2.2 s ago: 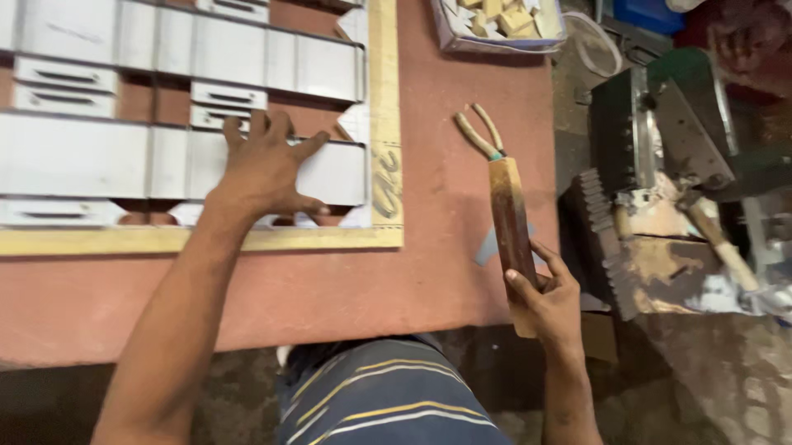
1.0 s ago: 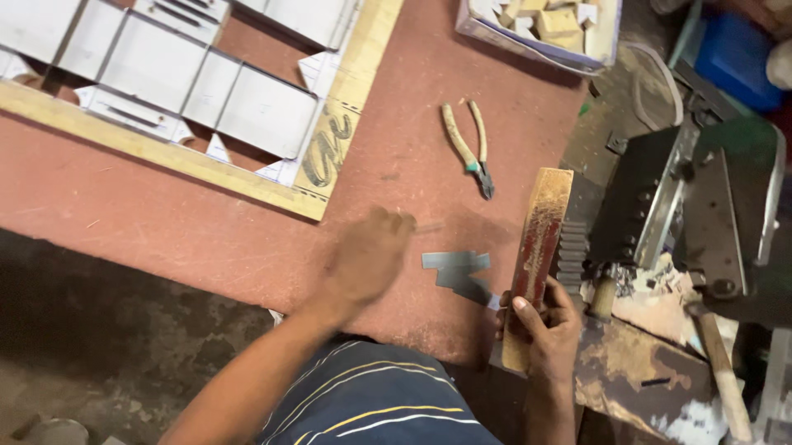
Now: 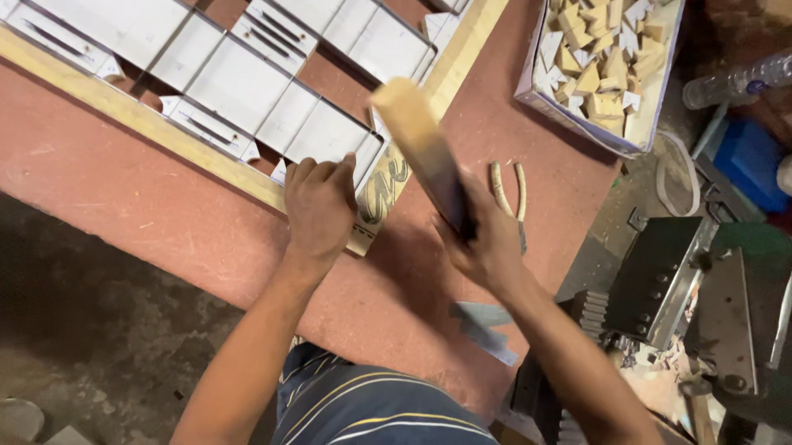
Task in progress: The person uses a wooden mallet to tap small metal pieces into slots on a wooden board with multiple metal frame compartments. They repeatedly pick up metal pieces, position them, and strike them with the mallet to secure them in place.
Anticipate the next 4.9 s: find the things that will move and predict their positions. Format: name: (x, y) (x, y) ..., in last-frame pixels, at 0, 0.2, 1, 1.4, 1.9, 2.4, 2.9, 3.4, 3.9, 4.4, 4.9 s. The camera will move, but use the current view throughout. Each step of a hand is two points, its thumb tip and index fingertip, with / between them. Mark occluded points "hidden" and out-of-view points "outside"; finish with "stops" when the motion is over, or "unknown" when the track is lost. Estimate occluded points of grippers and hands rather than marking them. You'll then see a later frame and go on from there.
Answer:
wooden mallet block: (427, 161) (422, 151) (410, 152) (400, 166) (393, 173) (402, 175) (418, 167) (430, 180) (416, 229) (521, 184) (415, 179)
small metal strip: (360, 148) (360, 147) (360, 148) (355, 156) (353, 160) stops
left hand: (344, 177)/(351, 156) (347, 176)/(352, 163) (348, 184)/(352, 157) (347, 179)/(353, 163) (270, 101)/(251, 78) (220, 101)/(219, 84) (217, 99)/(216, 87) (216, 103)/(218, 88) (220, 101)/(222, 91) stops
right hand: (434, 221)/(461, 163) (432, 214)/(454, 148) (439, 207)/(455, 138) (433, 208)/(446, 144) (437, 229)/(424, 179) (446, 229)/(451, 173) (451, 227)/(455, 174) (448, 245)/(467, 191) (442, 256)/(447, 209) (472, 251)/(519, 207) (441, 241)/(465, 189)

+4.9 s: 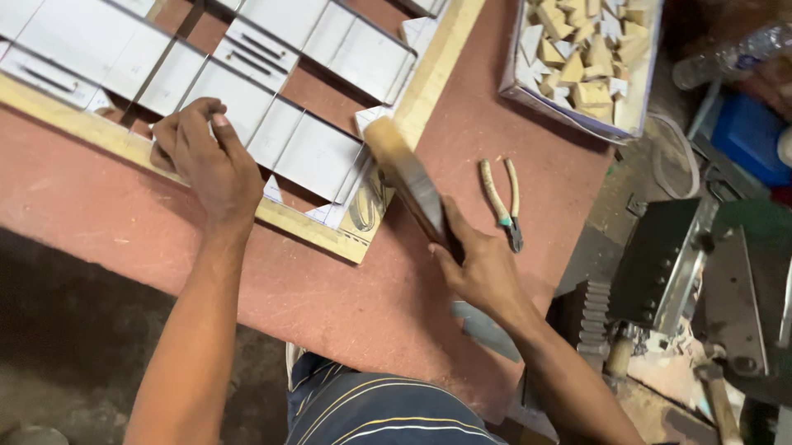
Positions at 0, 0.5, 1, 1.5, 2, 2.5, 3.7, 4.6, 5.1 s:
wooden mallet block: (415, 188) (606, 429) outside outside outside outside (599, 440) (344, 253) (301, 220)
bunch of metal strips: (483, 328) (483, 328) (503, 358) (508, 375) (515, 363) (523, 350) (537, 372) (63, 130) (44, 129)
left hand: (224, 119)/(226, 111) (449, 300)/(464, 270) (482, 376)/(497, 338) (503, 387)/(521, 358) (518, 368)/(521, 343) (505, 338)/(536, 321) (527, 359)/(529, 352) (78, 163)/(94, 128) (79, 159)/(72, 140)
right hand: (443, 247)/(464, 196) (524, 388)/(549, 381) (520, 434)/(543, 432) (530, 443)/(555, 438) outside (520, 433)/(539, 426) (530, 413)/(548, 404) (293, 245)/(313, 226) (252, 211)/(272, 201)

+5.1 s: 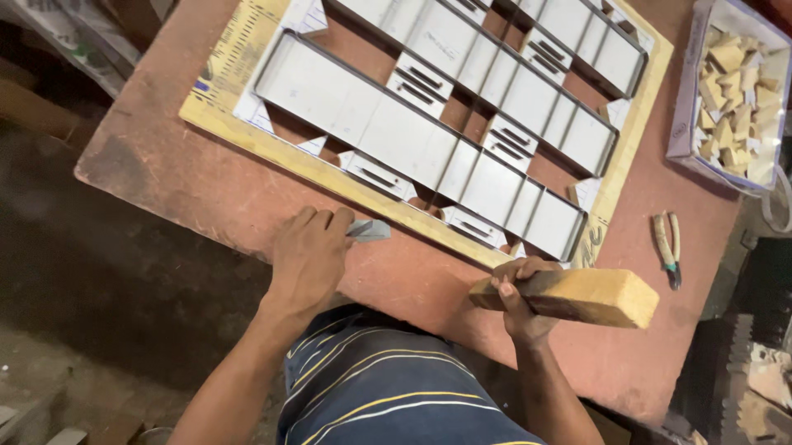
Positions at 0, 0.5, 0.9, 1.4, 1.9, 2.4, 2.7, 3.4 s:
wooden mallet block: (566, 295) (507, 251) (503, 160) (413, 110) (389, 116) (383, 118) (379, 152) (390, 147)
small metal strip: hidden (335, 125) (319, 105) (322, 104) (324, 107) (319, 105) (317, 128) hidden
bunch of metal strips: (366, 230) (328, 241) stops
left hand: (351, 240)/(346, 224) (315, 152)/(314, 140) (314, 127)/(314, 111) (309, 137)/(318, 113) (314, 133)/(317, 109) (313, 131)/(317, 112) (253, 99)/(258, 39) (281, 129)/(331, 69)
right hand: (501, 281)/(524, 274) (467, 287)/(478, 275) (474, 234)/(488, 209) (433, 191)/(457, 120) (414, 182)/(421, 115) (413, 191)/(422, 123) (425, 213)/(422, 150) (426, 204)/(425, 145)

